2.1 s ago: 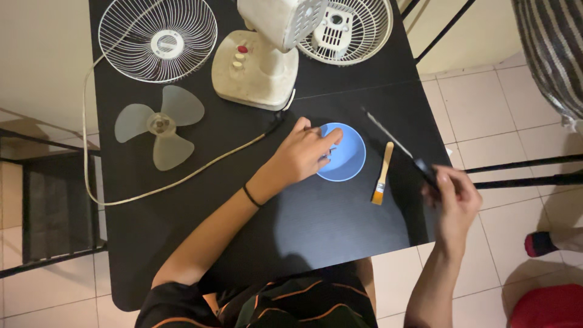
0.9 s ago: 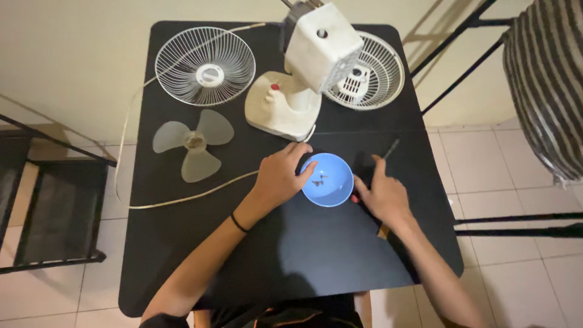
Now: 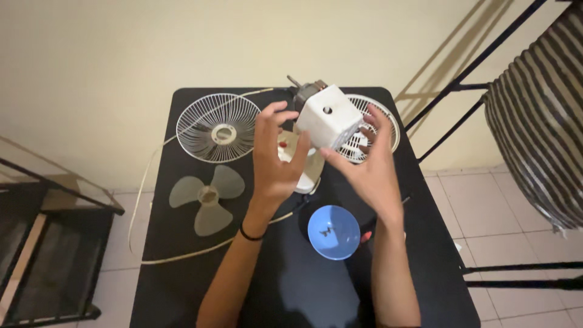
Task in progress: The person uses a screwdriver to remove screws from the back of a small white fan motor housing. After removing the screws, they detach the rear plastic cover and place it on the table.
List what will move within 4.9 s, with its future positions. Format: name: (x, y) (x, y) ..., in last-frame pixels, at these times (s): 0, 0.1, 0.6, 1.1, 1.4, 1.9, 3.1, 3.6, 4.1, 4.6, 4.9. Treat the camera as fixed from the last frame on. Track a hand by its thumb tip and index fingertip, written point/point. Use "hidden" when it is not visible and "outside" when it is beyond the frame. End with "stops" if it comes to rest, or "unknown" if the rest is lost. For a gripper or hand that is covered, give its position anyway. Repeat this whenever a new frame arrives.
white plastic rear motor cover: (329, 118) (328, 116) (328, 114) (332, 117) (338, 136) (351, 172) (366, 183) stops
white fan body with motor and base: (304, 153) (304, 153) (304, 153) (304, 153) (304, 153) (304, 153) (304, 153) (304, 153) (304, 140) (307, 135) (309, 143)
left hand: (307, 134)/(294, 114) (305, 132)/(294, 110) (310, 132)/(301, 108) (312, 136)/(303, 112) (320, 155)/(309, 125) (319, 194)/(292, 155) (288, 183)/(290, 175) (294, 182)/(292, 173) (323, 157)/(297, 128) (320, 147)/(302, 125) (320, 157)/(306, 130)
right hand: (322, 153)/(371, 105) (318, 149)/(368, 103) (317, 141)/(359, 107) (320, 145)/(362, 108) (327, 160)/(369, 122) (340, 199)/(381, 162) (360, 203)/(383, 174) (358, 213)/(381, 174) (355, 198)/(370, 183) (340, 203)/(350, 190) (360, 201)/(368, 209)

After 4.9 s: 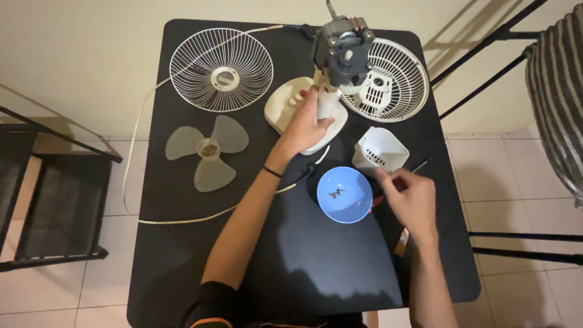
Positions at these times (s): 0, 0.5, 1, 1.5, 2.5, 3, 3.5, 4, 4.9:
white fan body with motor and base: (323, 102) (321, 105) (313, 116) (297, 147) (307, 162) (311, 162) (306, 162) (303, 161) (295, 161)
small blue bowl: (344, 194) (351, 194) (361, 190) (365, 187) (379, 204) stops
white power cord with black plug: (175, 221) (175, 221) (175, 221) (175, 221) (175, 221) (175, 221) (155, 204) (155, 206) (139, 228)
left hand: (334, 119)/(320, 86) (335, 113)/(316, 82) (329, 133)/(319, 97) (312, 153)/(305, 131) (321, 152)/(319, 155) (287, 142)/(294, 130) (245, 172)/(239, 153) (255, 177)/(248, 154) (275, 229)/(252, 193)
right hand: (378, 172)/(386, 181) (373, 191)/(379, 193) (383, 187)/(383, 182) (385, 183)/(389, 184) (352, 172)/(334, 170) (355, 164)/(336, 165) (351, 158)/(332, 165) (360, 162)/(336, 156) (393, 201)/(396, 202)

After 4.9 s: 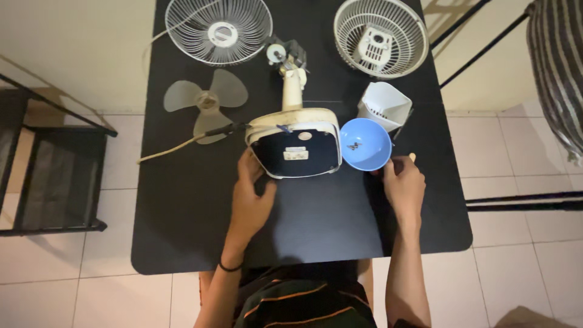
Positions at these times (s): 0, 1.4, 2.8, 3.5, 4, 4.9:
red and black screwdriver: (391, 146) (437, 169) (388, 214) (380, 216) (370, 222) (389, 217)
white fan body with motor and base: (292, 111) (297, 114) (303, 117) (302, 117) (301, 118) (300, 113)
left hand: (273, 181)/(250, 145) (289, 169)/(265, 147) (335, 137)/(358, 109) (336, 137)/(359, 108) (333, 138)/(358, 110) (324, 146)/(357, 114)
right hand: (388, 158)/(392, 161) (428, 189)/(422, 195) (396, 237)/(413, 234) (383, 240)/(402, 239) (367, 242)/(393, 243) (396, 234)/(413, 233)

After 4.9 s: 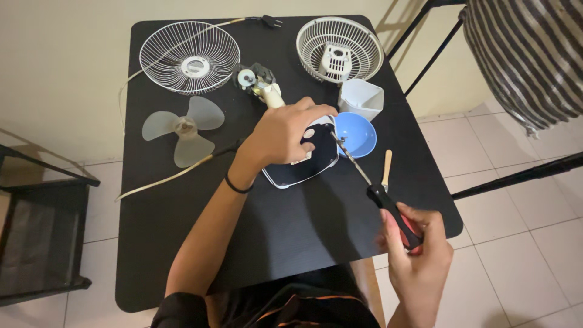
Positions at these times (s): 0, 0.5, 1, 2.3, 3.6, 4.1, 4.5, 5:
right hand: (386, 214)/(401, 210) (376, 218)/(385, 214) (395, 218)/(422, 211) (403, 224)/(422, 208) (438, 224)/(439, 204) (404, 225)/(422, 213) (418, 229)/(429, 209) (420, 224)/(448, 208)

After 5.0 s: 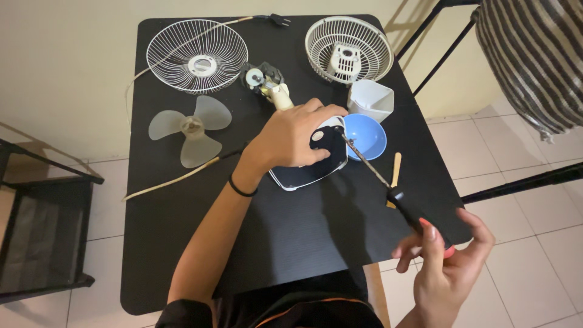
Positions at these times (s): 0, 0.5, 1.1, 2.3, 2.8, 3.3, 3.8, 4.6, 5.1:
red and black screwdriver: (392, 191) (392, 192) (387, 196) (388, 195) (391, 195) (395, 175) stops
left hand: (325, 157)/(344, 115) (325, 157)/(345, 113) (325, 157)/(344, 114) (323, 156)/(343, 115) (327, 148)/(346, 111) (331, 135)/(344, 92) stops
right hand: (431, 229)/(460, 212) (415, 235)/(433, 217) (419, 237)/(433, 221) (419, 234)/(437, 214) (404, 236)/(431, 221) (421, 215)/(428, 195) (425, 202)/(435, 193) (437, 214)/(448, 195) (426, 216)/(445, 201)

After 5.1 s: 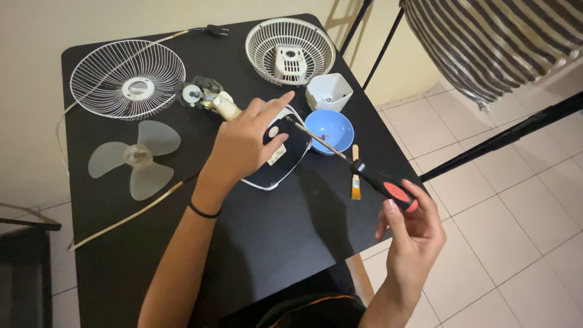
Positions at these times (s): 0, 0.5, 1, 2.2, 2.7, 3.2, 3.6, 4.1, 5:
red and black screwdriver: (356, 166) (356, 167) (355, 167) (349, 171) (348, 171) (349, 174) (345, 175) (348, 175) (352, 174)
right hand: (388, 201)/(403, 184) (398, 201)/(412, 184) (394, 204)/(404, 185) (394, 213)/(396, 192) (383, 217)/(392, 192) (397, 216)/(402, 195) (390, 218)/(393, 201) (394, 211)/(392, 197) (387, 212)/(393, 190)

